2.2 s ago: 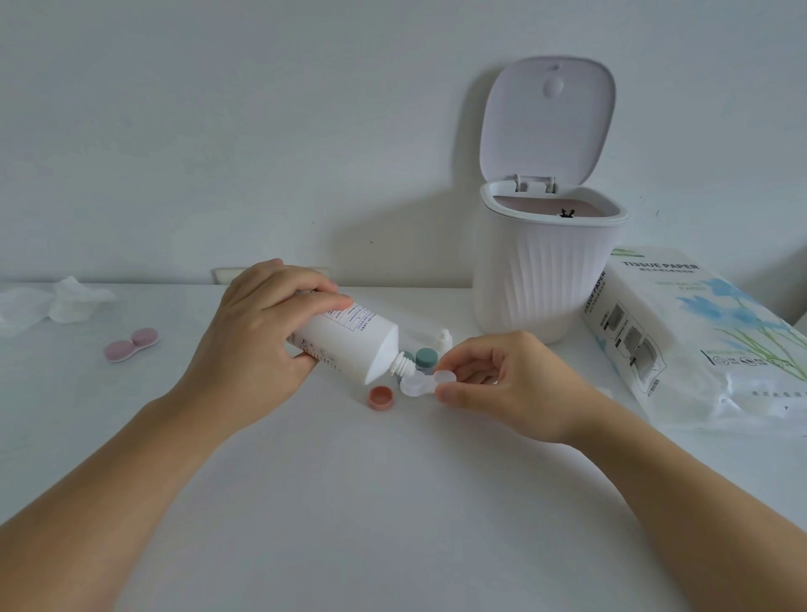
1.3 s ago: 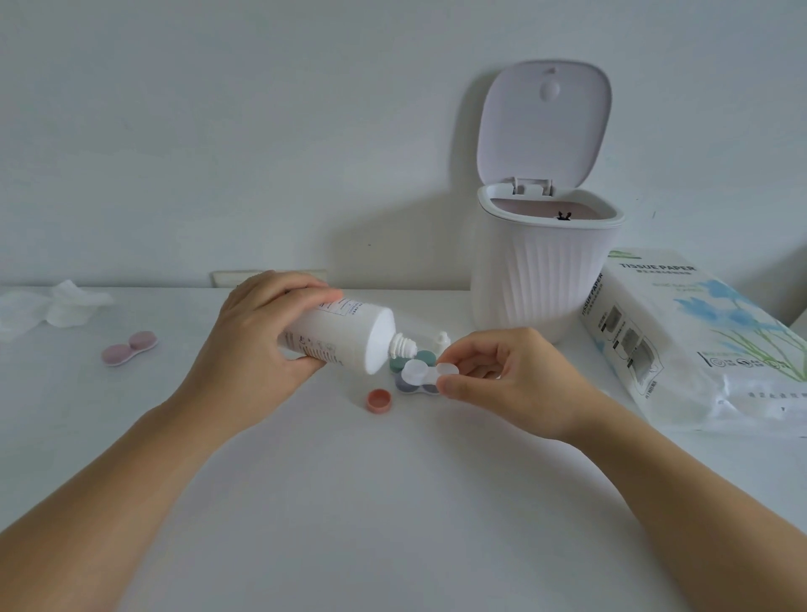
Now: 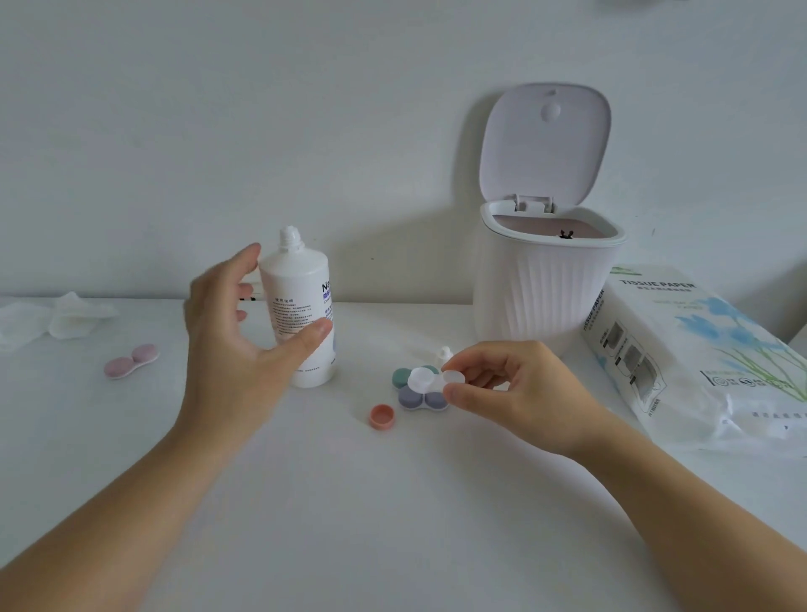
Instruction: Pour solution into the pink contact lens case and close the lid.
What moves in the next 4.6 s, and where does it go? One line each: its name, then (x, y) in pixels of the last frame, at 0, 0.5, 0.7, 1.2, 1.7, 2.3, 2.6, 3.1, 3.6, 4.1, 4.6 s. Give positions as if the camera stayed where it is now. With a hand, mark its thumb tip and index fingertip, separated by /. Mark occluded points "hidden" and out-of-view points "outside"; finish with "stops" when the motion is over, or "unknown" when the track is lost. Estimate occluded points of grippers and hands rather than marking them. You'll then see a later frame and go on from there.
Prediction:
white base of pink lens case: (436, 381) (427, 394) (423, 396) (416, 395) stops
salmon pink lens cap: hidden hidden hidden (475, 392) (476, 388) (467, 364) (436, 375) (431, 392) stops
left hand: (324, 326)/(265, 250) (424, 422)/(422, 365) (421, 414)/(421, 374) (408, 405)/(410, 388) (406, 402)/(406, 384) (410, 406)/(408, 388) (409, 407)/(408, 389) (412, 405)/(411, 389) (411, 398)/(411, 382) stops
right hand: (447, 393)/(446, 384) (439, 403)/(433, 389) (437, 409)/(432, 396) (469, 373)/(471, 360) (462, 396)/(467, 391) (460, 363)/(463, 356) (441, 381)/(426, 355) (430, 400)/(418, 383) (432, 393)/(418, 370) (430, 403)/(416, 374) (430, 403)/(417, 378)

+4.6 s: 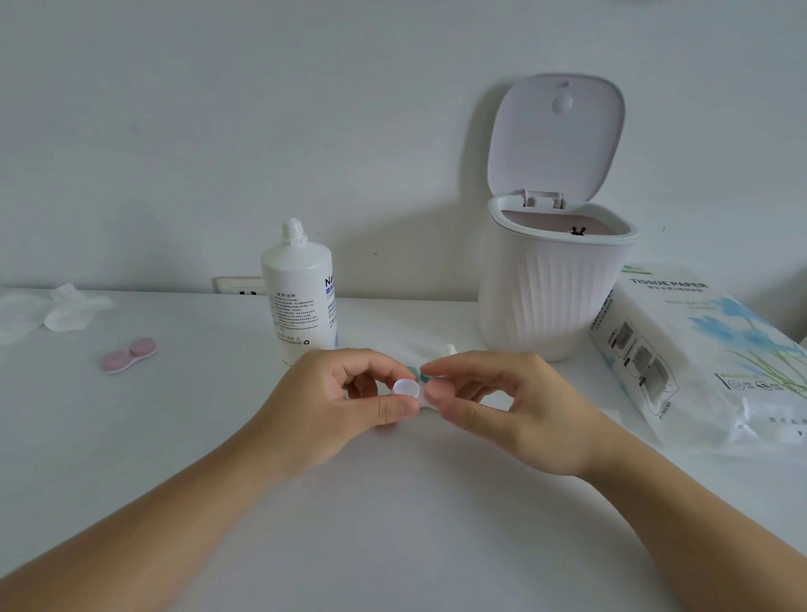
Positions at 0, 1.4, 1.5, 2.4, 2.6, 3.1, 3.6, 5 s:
salmon pink lens cap: hidden hidden (386, 423) hidden hidden (385, 413) (377, 364) (408, 388)
left hand: (418, 395)/(416, 382) (419, 402)/(417, 385) (418, 398)/(417, 383) (413, 411)/(409, 387) (418, 411)/(416, 382) (397, 424)/(389, 397) (382, 362)/(392, 351) (420, 394)/(406, 381)
right hand: (436, 403)/(423, 377) (428, 411)/(439, 390) (428, 419)/(433, 381) (434, 408)/(428, 394) (437, 404)/(431, 387) (446, 405)/(439, 385) (447, 401)/(443, 384) (441, 409)/(435, 393)

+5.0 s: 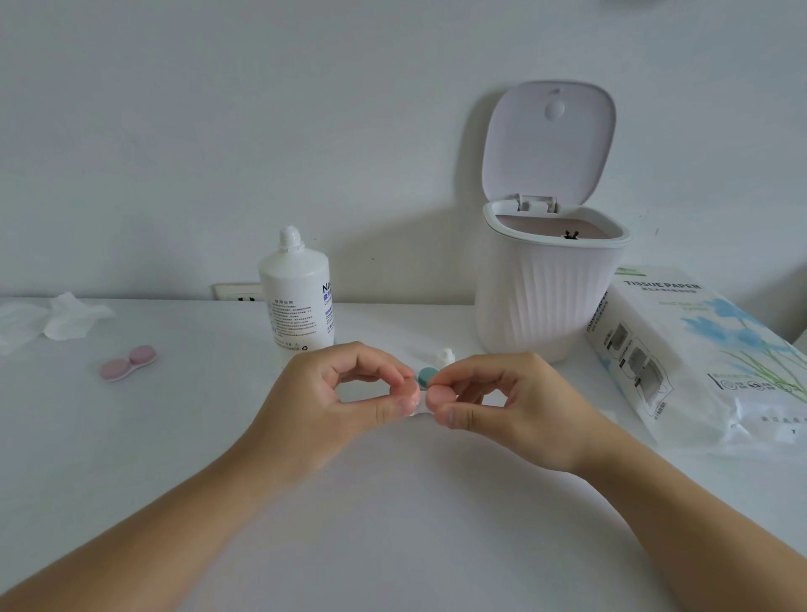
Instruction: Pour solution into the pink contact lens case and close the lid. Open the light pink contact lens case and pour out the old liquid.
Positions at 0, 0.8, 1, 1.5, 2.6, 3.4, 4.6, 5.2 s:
white base of pink lens case: (422, 403) (423, 402) (422, 403) (421, 404) (421, 404) (416, 425) (422, 427) (422, 428)
salmon pink lens cap: (440, 397) (439, 398) (440, 398) (439, 399) (438, 400) (432, 423) stops
salmon pink lens cap: (405, 392) (405, 396) (406, 398) (405, 399) (405, 400) (399, 421) (409, 424) (408, 425)
light pink lens cap: (115, 368) (115, 368) (115, 368) (115, 368) (115, 368) (115, 368) (115, 368) (141, 363)
left hand: (417, 398)/(403, 385) (414, 409)/(404, 388) (416, 424)/(427, 370) (420, 428)/(425, 373) (418, 423)/(403, 398) (415, 446)/(413, 424) (393, 439)/(374, 426) (144, 358)/(137, 358)
right hand: (438, 413)/(432, 397) (437, 416)/(432, 398) (436, 411)/(430, 394) (436, 413)/(430, 396) (436, 416)/(427, 400) (432, 441)/(423, 423) (433, 430)/(443, 419) (435, 424)/(457, 413)

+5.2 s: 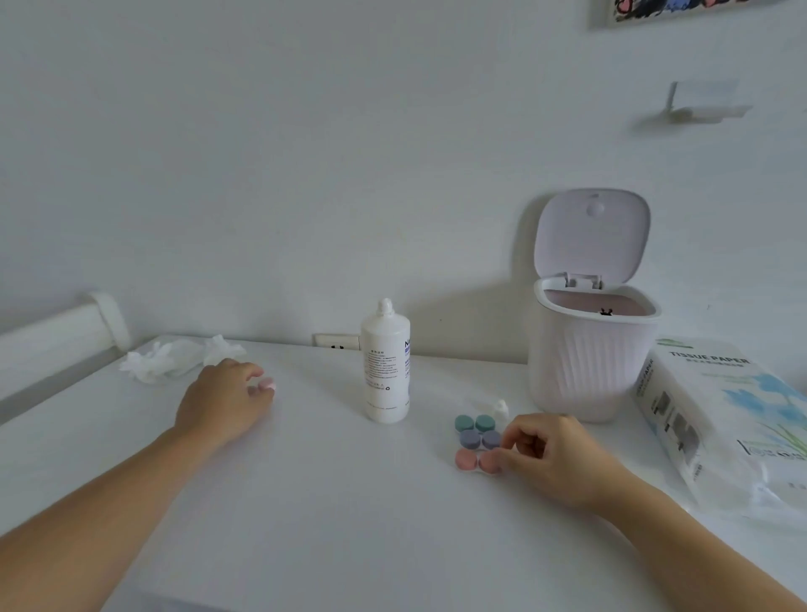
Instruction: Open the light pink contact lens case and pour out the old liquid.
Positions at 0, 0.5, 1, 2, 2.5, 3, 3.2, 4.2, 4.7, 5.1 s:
white base of light pink lens case: (257, 385) (302, 389) (470, 475) (472, 494) (473, 499) stops
light pink lens cap: (266, 382) (312, 385) (482, 473) (486, 494) (488, 498) (490, 500) (491, 501) (493, 502) (532, 457) (523, 454)
light pink lens cap: (276, 389) (292, 387) (458, 470) (460, 488) stops
left hand: (270, 386)/(264, 387) (303, 392)/(295, 391) (464, 490)/(466, 460) (471, 512)/(464, 491) (472, 518)/(465, 496) stops
right hand: (488, 459)/(507, 455) (498, 452)/(510, 455) (483, 479)/(488, 457) (476, 507)/(496, 499) (488, 510)/(476, 498) (485, 503)/(476, 476) (488, 508)/(486, 498) (484, 513)/(486, 505) (525, 457)/(529, 455) (511, 456)/(515, 452)

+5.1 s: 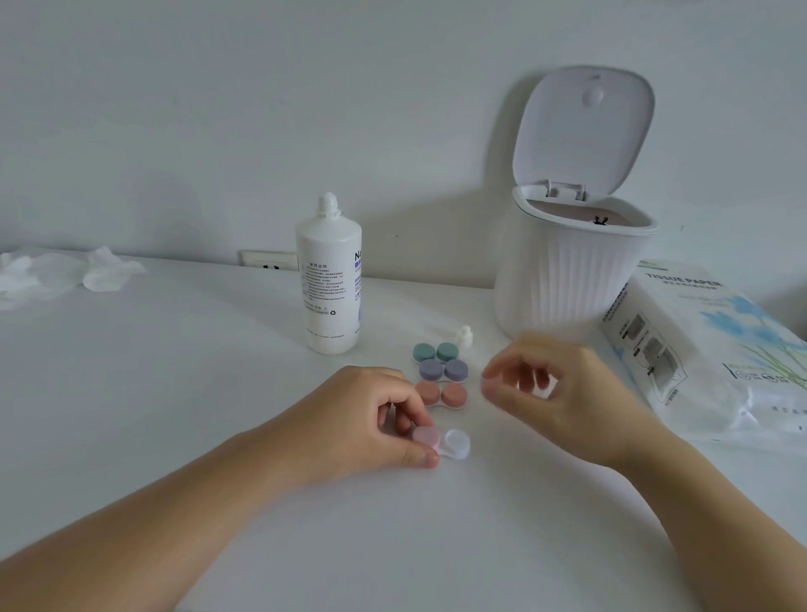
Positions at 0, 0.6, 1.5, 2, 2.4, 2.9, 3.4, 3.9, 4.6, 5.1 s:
white base of light pink lens case: (441, 443) (439, 443) (439, 445) (439, 446) (439, 445) (440, 444) (439, 446) (439, 446) (441, 445) (433, 418)
light pink lens cap: (426, 435) (424, 438) (424, 438) (422, 439) (423, 440) (422, 437) (395, 387) (384, 395) hidden hidden
left hand: (437, 463)/(430, 435) (435, 460)/(443, 433) (434, 450)/(452, 411) (427, 457)/(434, 439) (423, 457)/(447, 432) (432, 454)/(447, 425) (402, 400)/(407, 384) (398, 409)/(400, 396) (436, 465)/(425, 441) (421, 438)/(420, 424)
right hand: (482, 388)/(486, 384) (448, 452)/(450, 436) (447, 452)/(456, 439) (446, 454)/(450, 436) (445, 456)/(450, 438) (446, 454)/(458, 441) (446, 456)/(452, 445) (451, 453)/(449, 436) (453, 450)/(442, 425) (572, 385)/(591, 380)

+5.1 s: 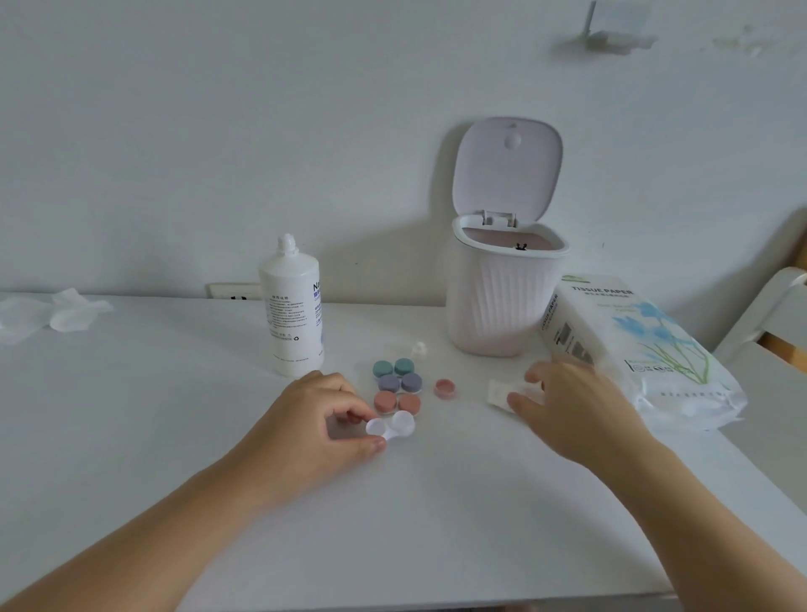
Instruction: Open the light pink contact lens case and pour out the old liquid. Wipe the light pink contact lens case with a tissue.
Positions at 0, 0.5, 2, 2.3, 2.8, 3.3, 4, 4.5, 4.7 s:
white base of light pink lens case: (390, 427) (392, 374) (485, 215) (498, 213) (512, 211) (506, 212) (439, 325) (417, 340) (411, 339)
white tissue: (514, 397) (514, 379) (559, 338) (555, 343) (571, 339) (574, 339) (545, 337) (419, 266) (416, 282)
left hand: (380, 445)/(378, 433) (385, 384)/(385, 380) (477, 206)/(477, 219) (489, 193)/(475, 211) (464, 186)/(478, 207) (462, 192)/(475, 209) (432, 332)/(426, 322) (409, 349)/(408, 324) (405, 346)/(405, 320)
right hand: (512, 388)/(529, 382) (517, 377)/(523, 399) (500, 362)/(493, 373) (496, 365)/(493, 375) (507, 363)/(495, 377) (508, 362)/(496, 378) (505, 343)/(497, 354) (449, 317)/(430, 317) (448, 327)/(426, 325)

